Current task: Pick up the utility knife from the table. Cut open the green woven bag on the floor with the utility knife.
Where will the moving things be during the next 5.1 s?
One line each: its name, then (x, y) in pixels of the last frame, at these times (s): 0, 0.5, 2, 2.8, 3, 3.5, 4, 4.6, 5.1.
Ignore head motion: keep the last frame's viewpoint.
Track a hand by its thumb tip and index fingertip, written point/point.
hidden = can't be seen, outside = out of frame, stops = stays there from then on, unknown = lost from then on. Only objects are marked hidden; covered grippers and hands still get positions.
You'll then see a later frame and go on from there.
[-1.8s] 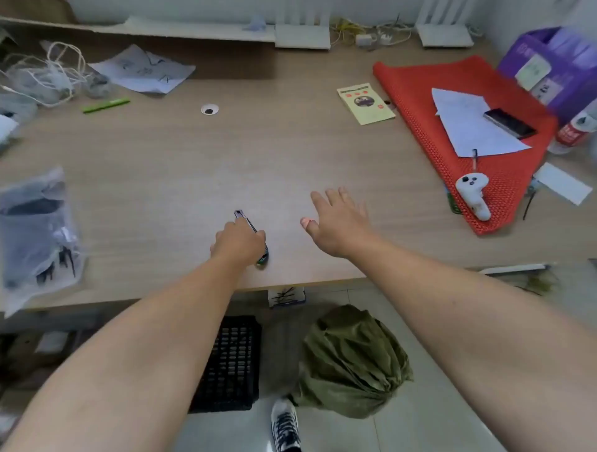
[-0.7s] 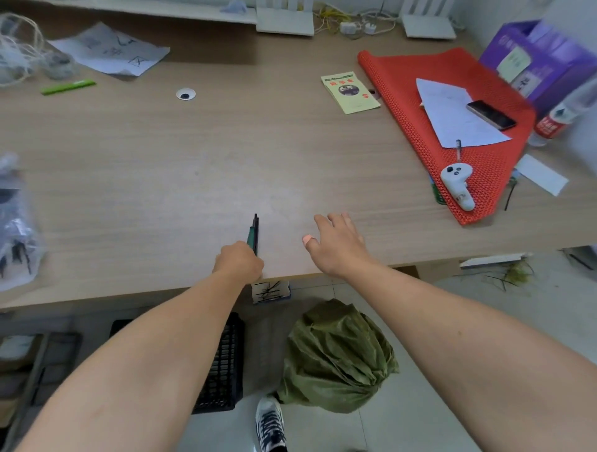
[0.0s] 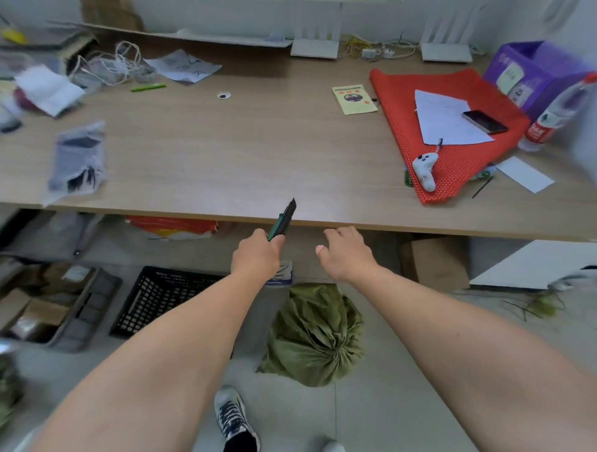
green and black utility knife: (281, 224) (287, 305) (309, 349) (310, 352) (311, 351) (314, 345) stops
left hand: (279, 233)/(266, 244) (281, 306)/(264, 329) (307, 352)/(301, 362) (308, 352)/(305, 364) (309, 351)/(305, 362) (308, 347)/(298, 357) (313, 348)/(308, 355) (310, 346)/(305, 357) (311, 348)/(308, 360)
right hand: (320, 243)/(328, 230) (336, 320)/(340, 325) (332, 327)/(331, 322) (330, 330)/(329, 327) (332, 330)/(328, 328) (334, 332)/(326, 331) (333, 328)/(323, 331) (330, 327)/(322, 328) (330, 329)/(324, 333)

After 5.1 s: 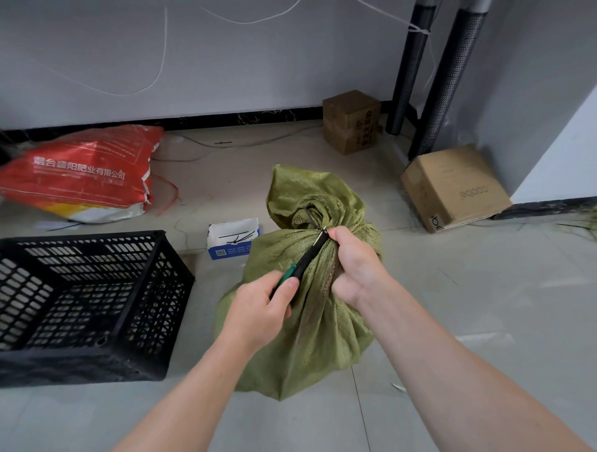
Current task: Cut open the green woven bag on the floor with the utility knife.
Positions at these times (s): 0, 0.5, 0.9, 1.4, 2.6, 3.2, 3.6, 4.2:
green and black utility knife: (298, 267) (307, 256) (264, 196) (245, 220) (234, 218) (230, 217) (221, 219) (212, 228)
green woven bag: (310, 298) (308, 295) (289, 311) (281, 309) (259, 273) (272, 262) (267, 259) (258, 257)
black zip tie: (324, 230) (324, 230) hidden hidden (227, 156) (248, 201) (244, 210) (236, 224)
left hand: (291, 277)/(287, 301) (303, 261)/(289, 289) (264, 196)/(278, 221) (267, 230)/(264, 237) (252, 235)/(251, 230) (250, 227)/(247, 224) (241, 227)/(239, 225) (229, 238)/(229, 234)
right hand: (324, 235)/(313, 242) (333, 227)/(315, 233) (296, 252)/(274, 260) (298, 224)/(265, 241) (262, 155)/(283, 161) (272, 199)/(272, 206) (264, 208)/(262, 213) (244, 206)/(245, 209)

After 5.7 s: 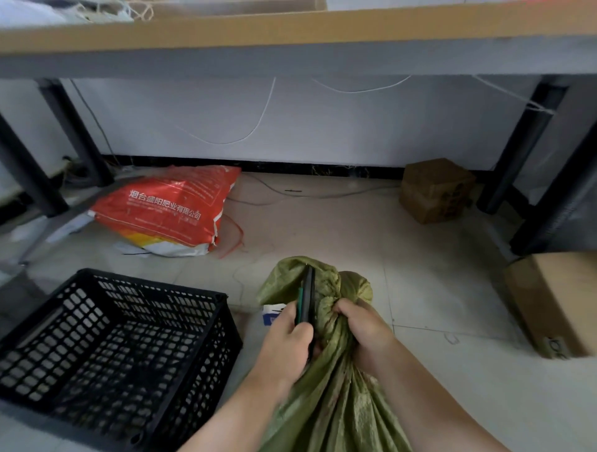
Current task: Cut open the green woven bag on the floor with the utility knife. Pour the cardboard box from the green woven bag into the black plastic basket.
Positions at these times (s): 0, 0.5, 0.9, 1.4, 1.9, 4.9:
green and black utility knife: (306, 303) (289, 255) (267, 81) (248, 221) (252, 356) hidden
green woven bag: (334, 373) (327, 330) (338, 280) (333, 290) (369, 312) hidden
left hand: (310, 326)/(326, 308) (294, 287)/(301, 260) (271, 97)/(276, 59) (258, 227)/(254, 225) (250, 366)/(237, 357) unknown
right hand: (330, 310)/(326, 307) (341, 300)/(342, 297) (334, 283)/(332, 282) (372, 228)/(383, 223) (402, 225)/(414, 220) unknown

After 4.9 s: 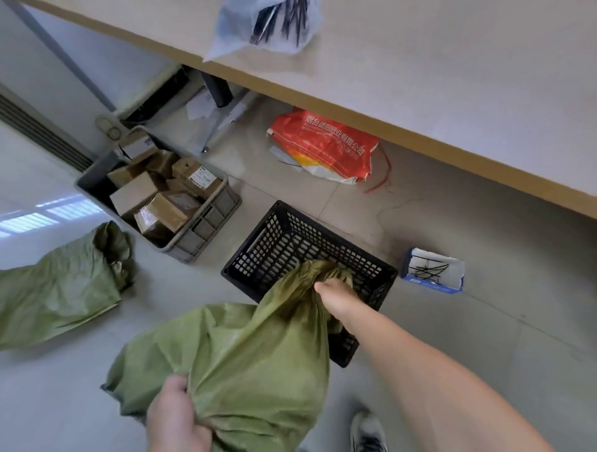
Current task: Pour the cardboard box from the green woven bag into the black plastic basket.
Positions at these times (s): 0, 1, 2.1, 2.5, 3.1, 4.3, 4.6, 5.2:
green woven bag: hidden (293, 322) (294, 281) (295, 276) (309, 234) (310, 280) (302, 270) (297, 278)

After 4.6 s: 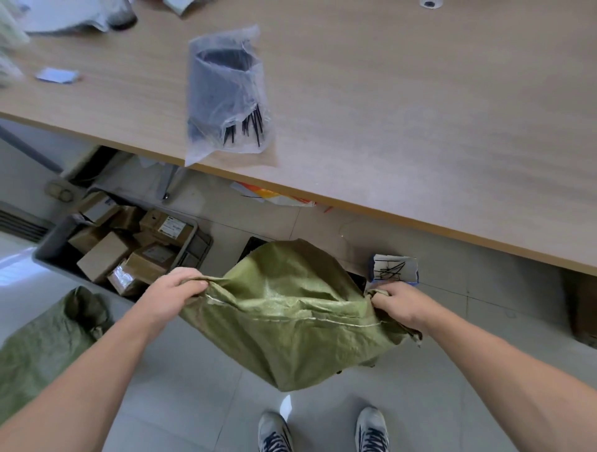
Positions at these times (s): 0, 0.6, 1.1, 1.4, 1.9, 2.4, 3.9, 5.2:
green woven bag: (294, 312) (291, 320) (279, 316) (279, 298) (277, 293) (279, 291) (270, 275) (267, 267)
left hand: (202, 287)/(213, 285) (198, 278)/(212, 281) (181, 249)/(190, 250) (177, 226)/(183, 226) (166, 216)/(173, 216) (184, 218)/(191, 221) (211, 192)/(210, 182) (211, 170)/(213, 163)
right hand: (375, 299)/(381, 312) (365, 309)/(375, 322) (356, 305)/(355, 318) (357, 294)/(354, 306) (350, 300)/(356, 312) (354, 276)/(353, 283) (336, 225)/(330, 223) (321, 208)/(314, 211)

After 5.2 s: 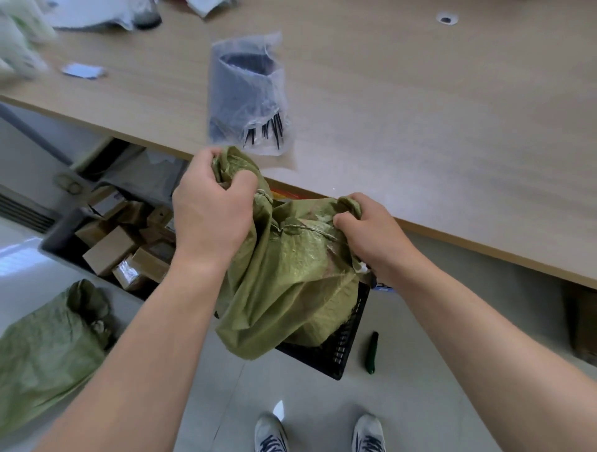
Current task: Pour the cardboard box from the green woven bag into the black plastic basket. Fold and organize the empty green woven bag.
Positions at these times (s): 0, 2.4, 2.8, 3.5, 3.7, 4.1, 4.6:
green woven bag: (287, 266) (279, 250) (293, 258) (314, 300) (345, 328) hidden hidden
left hand: (242, 170)/(245, 164) (171, 81)/(161, 89) (157, 89)/(158, 83) unknown
right hand: (340, 212)/(332, 215) (369, 186)/(361, 187) (397, 177)/(390, 180) (591, 120)/(551, 114) outside unknown

